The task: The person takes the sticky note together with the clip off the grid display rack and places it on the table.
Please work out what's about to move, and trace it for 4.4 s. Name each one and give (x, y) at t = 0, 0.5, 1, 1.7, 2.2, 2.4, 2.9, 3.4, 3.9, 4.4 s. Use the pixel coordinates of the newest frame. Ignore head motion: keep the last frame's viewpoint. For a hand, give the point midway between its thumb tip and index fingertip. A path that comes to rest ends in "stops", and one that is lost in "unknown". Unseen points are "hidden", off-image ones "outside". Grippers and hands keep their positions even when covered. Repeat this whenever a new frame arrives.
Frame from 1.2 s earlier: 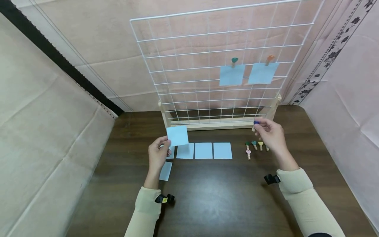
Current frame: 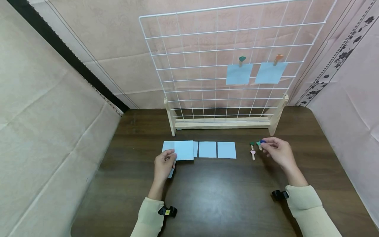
light blue sticky note: (184, 150) (187, 159) (187, 164) (187, 166) (187, 166) (187, 167) (196, 168) stops
dark blue heart clip: (262, 143) (263, 148) (263, 151) (262, 156) stops
left hand: (175, 152) (176, 160) (176, 164) (177, 165) (179, 167) (179, 167) (181, 162) (197, 149) (206, 117) (216, 97)
right hand: (260, 142) (261, 146) (261, 151) (260, 155) (259, 155) (259, 155) (258, 145) (251, 127) (247, 99) (247, 74)

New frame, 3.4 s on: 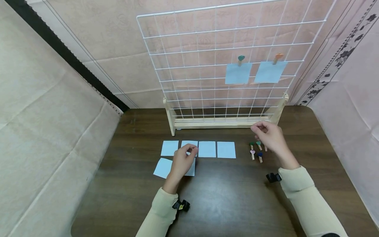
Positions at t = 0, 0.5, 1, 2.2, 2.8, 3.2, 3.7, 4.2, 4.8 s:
light blue sticky note: (238, 74) (238, 74) (238, 74) (237, 74) (238, 75) (236, 77) (228, 83) (224, 93) (220, 111)
teal heart clip: (240, 60) (240, 60) (240, 60) (240, 60) (240, 61) (246, 57) (252, 64) (258, 76) (266, 95)
left hand: (196, 148) (205, 116) (215, 97) (227, 76) (226, 78) (224, 80) (216, 85) (212, 95) (208, 111)
right hand: (251, 127) (246, 98) (246, 73) (239, 58) (239, 59) (244, 55) (251, 62) (257, 73) (265, 92)

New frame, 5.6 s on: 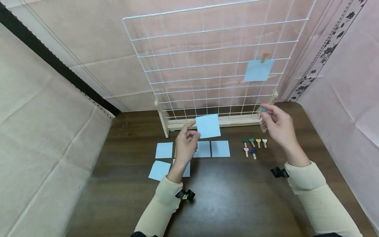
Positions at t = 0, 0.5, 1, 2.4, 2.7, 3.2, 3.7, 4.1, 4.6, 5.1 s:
light blue sticky note: (208, 126) (205, 135) (207, 144) (202, 164) (202, 165) (201, 164) (203, 166) stops
teal heart clip: (262, 112) (260, 122) (261, 131) (260, 150) stops
left hand: (196, 127) (197, 136) (198, 144) (194, 164) (194, 166) (193, 167) (193, 165) (200, 157) (208, 135) (215, 119)
right hand: (260, 109) (259, 119) (260, 129) (258, 150) (258, 151) (259, 150) (261, 148) (263, 140) (262, 119) (265, 104)

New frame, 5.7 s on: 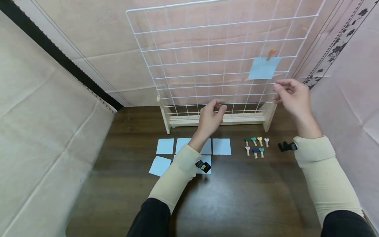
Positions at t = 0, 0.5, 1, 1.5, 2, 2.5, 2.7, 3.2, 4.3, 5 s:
light blue sticky note: (264, 68) (264, 68) (264, 68) (264, 68) (263, 69) (264, 70) (264, 70) (253, 76) (244, 86) (235, 101)
orange heart clip: (271, 53) (271, 53) (271, 53) (271, 54) (271, 54) (270, 55) (274, 53) (280, 48) (281, 73) (282, 91)
left hand: (225, 104) (235, 97) (243, 84) (250, 73) (252, 70) (252, 70) (251, 70) (240, 76) (231, 87) (222, 101)
right hand: (273, 84) (276, 64) (274, 52) (269, 51) (267, 53) (268, 53) (270, 51) (280, 44) (282, 69) (280, 87)

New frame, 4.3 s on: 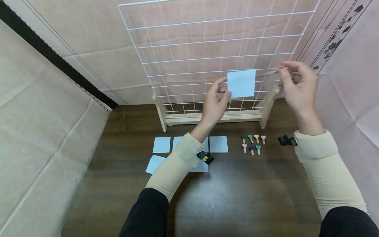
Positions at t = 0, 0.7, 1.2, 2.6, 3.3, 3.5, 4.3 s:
light blue sticky note: (241, 84) (231, 99) (231, 108) (225, 133) (222, 145) (222, 152) (221, 163)
orange heart clip: (278, 70) (279, 89) (279, 99) (272, 133) (268, 142) (267, 145) (266, 149)
left hand: (227, 85) (219, 99) (219, 108) (215, 132) (214, 146) (215, 152) (214, 163)
right hand: (279, 66) (277, 85) (278, 95) (271, 130) (266, 139) (265, 142) (263, 147)

